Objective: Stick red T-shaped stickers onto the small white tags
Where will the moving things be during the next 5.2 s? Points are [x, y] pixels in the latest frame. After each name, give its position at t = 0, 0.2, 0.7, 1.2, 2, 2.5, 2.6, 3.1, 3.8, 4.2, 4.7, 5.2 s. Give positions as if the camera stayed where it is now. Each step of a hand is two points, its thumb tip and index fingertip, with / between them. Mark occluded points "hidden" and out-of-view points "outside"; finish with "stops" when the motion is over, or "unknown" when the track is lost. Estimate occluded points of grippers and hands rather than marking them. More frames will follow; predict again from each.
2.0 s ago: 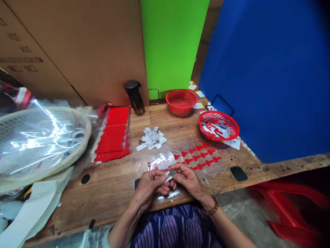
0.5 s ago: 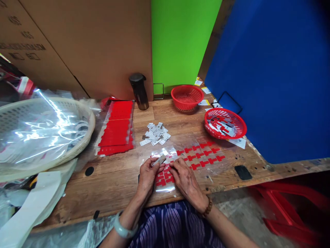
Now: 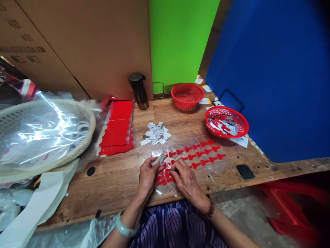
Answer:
small white tag: [159, 159] [159, 158] [166, 169] stops
red T-shaped sticker: [168, 167] [169, 168] [175, 171] [174, 172] [173, 173] [172, 171] [172, 171] [173, 171] [173, 170] [173, 171] [174, 168] [175, 168]
left hand: [162, 161]/[158, 158] [162, 161]/[158, 158] [171, 174]/[167, 165] [174, 178]/[171, 168] [173, 177]/[171, 167] [174, 172]/[169, 167] stops
right hand: [174, 170]/[173, 174] [175, 173]/[174, 177] [180, 167]/[181, 169] [180, 171]/[180, 173] [179, 171]/[179, 173] [177, 171]/[179, 173] [177, 172]/[178, 174] [179, 169]/[177, 171] [179, 169]/[176, 170] [179, 169]/[177, 169] [179, 166]/[176, 167] [181, 162]/[178, 164]

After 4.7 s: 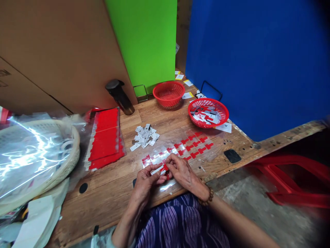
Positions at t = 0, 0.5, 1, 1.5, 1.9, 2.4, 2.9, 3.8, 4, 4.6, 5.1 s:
small white tag: [158, 170] [158, 170] [158, 170] [184, 128] hidden hidden hidden hidden hidden hidden hidden
small white tag: hidden hidden hidden hidden hidden [156, 137] [158, 140] [164, 168] [164, 169] [155, 161] [156, 159]
red T-shaped sticker: [165, 167] [165, 167] [164, 170] [188, 130] hidden hidden hidden hidden hidden hidden hidden
left hand: [163, 172]/[161, 166] [164, 172]/[161, 167] [165, 171]/[162, 168] [151, 161]/[152, 160] [161, 167]/[159, 166] [165, 165]/[163, 164] [160, 161]/[159, 159] [164, 168]/[168, 170] [164, 168]/[167, 170] [157, 162]/[155, 162] [158, 160]/[157, 160]
right hand: [169, 164]/[166, 166] [170, 160]/[168, 163] [165, 166]/[168, 169] [190, 133]/[191, 134] [161, 139]/[161, 138] [158, 139]/[157, 137] [163, 143]/[162, 142] [168, 163]/[163, 159] [169, 163]/[164, 160] [177, 154]/[177, 154] [175, 165]/[173, 167]

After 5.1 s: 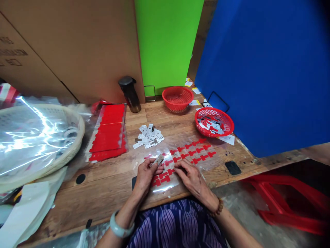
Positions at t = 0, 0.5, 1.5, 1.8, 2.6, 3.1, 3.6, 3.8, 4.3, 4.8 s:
small white tag: [158, 160] [156, 162] [156, 162] [155, 162] [162, 172] stops
red T-shaped sticker: [170, 172] [165, 178] [164, 180] [163, 185] [167, 172] stops
left hand: [161, 161]/[159, 161] [158, 163]/[157, 162] [158, 163]/[156, 162] [158, 163]/[156, 162] [167, 178]/[165, 168] [167, 178]/[166, 168] [168, 177]/[165, 168] [167, 174]/[165, 168] [165, 172]/[163, 167] [166, 175]/[164, 170]
right hand: [178, 169]/[175, 171] [169, 180]/[167, 180] [171, 180]/[169, 184] [171, 185]/[172, 190] [173, 170]/[173, 172] [173, 170]/[172, 172] [173, 170]/[172, 172] [172, 170]/[172, 172] [172, 172]/[172, 174] [172, 169]/[170, 170]

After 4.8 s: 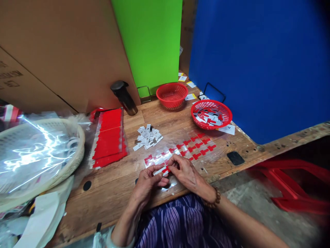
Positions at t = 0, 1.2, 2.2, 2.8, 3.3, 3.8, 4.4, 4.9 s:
small white tag: [160, 170] [161, 170] [160, 170] [160, 172] [199, 110] hidden hidden hidden
small white tag: hidden hidden hidden hidden hidden [155, 135] [149, 153] [157, 168]
red T-shaped sticker: [167, 169] [166, 169] [167, 167] [166, 172] [199, 117] hidden hidden hidden
left hand: [166, 173]/[165, 168] [165, 174]/[164, 167] [165, 173]/[164, 166] [166, 173]/[165, 168] [162, 165]/[159, 161] [164, 164]/[161, 160] [151, 156]/[153, 156] [157, 167]/[160, 172]
right hand: [172, 166]/[170, 168] [172, 165]/[169, 166] [169, 161]/[168, 165] [165, 168]/[168, 171] [198, 120]/[199, 120] [157, 135]/[160, 135] [155, 164]/[151, 166] [161, 166]/[157, 160]

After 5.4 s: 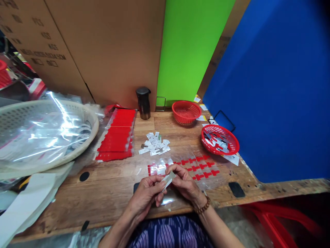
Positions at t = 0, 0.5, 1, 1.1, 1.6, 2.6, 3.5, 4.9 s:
small white tag: [168, 180] [160, 177] [151, 171] [149, 169] [141, 162] [146, 157] [138, 156] [159, 179]
red T-shaped sticker: hidden hidden hidden hidden [154, 167] [150, 167] [151, 173] [163, 179]
left hand: [169, 181]/[168, 185] [162, 179]/[160, 181] [154, 175]/[152, 172] [151, 173]/[149, 170] [145, 161]/[143, 159] [147, 160]/[146, 157] [142, 157]/[140, 156] [161, 185]/[161, 174]
right hand: [173, 181]/[169, 175] [208, 137]/[208, 131] [214, 135]/[218, 129] [211, 137]/[216, 131] [160, 165]/[157, 166] [156, 165]/[155, 167] [154, 180]/[155, 181] [170, 179]/[169, 182]

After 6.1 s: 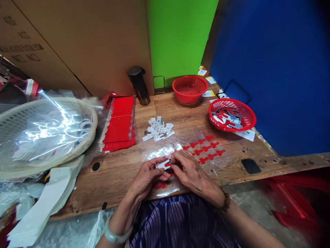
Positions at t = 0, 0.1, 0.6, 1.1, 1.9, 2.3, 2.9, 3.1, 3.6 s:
small white tag: [164, 165] [164, 165] [164, 165] [164, 165] [163, 164] [163, 165] [164, 158] [163, 158] [161, 162]
left hand: [167, 170]/[168, 158] [167, 170]/[168, 158] [166, 170]/[168, 159] [166, 170]/[168, 159] [168, 166]/[167, 160] [171, 167]/[168, 161] [169, 162]/[164, 158] stops
right hand: [175, 165]/[174, 168] [175, 165]/[174, 168] [175, 165]/[174, 168] [175, 164]/[174, 166] [174, 163]/[173, 165] [174, 162]/[172, 163] [173, 162]/[169, 153] [171, 160]/[170, 162] [173, 158]/[172, 161]

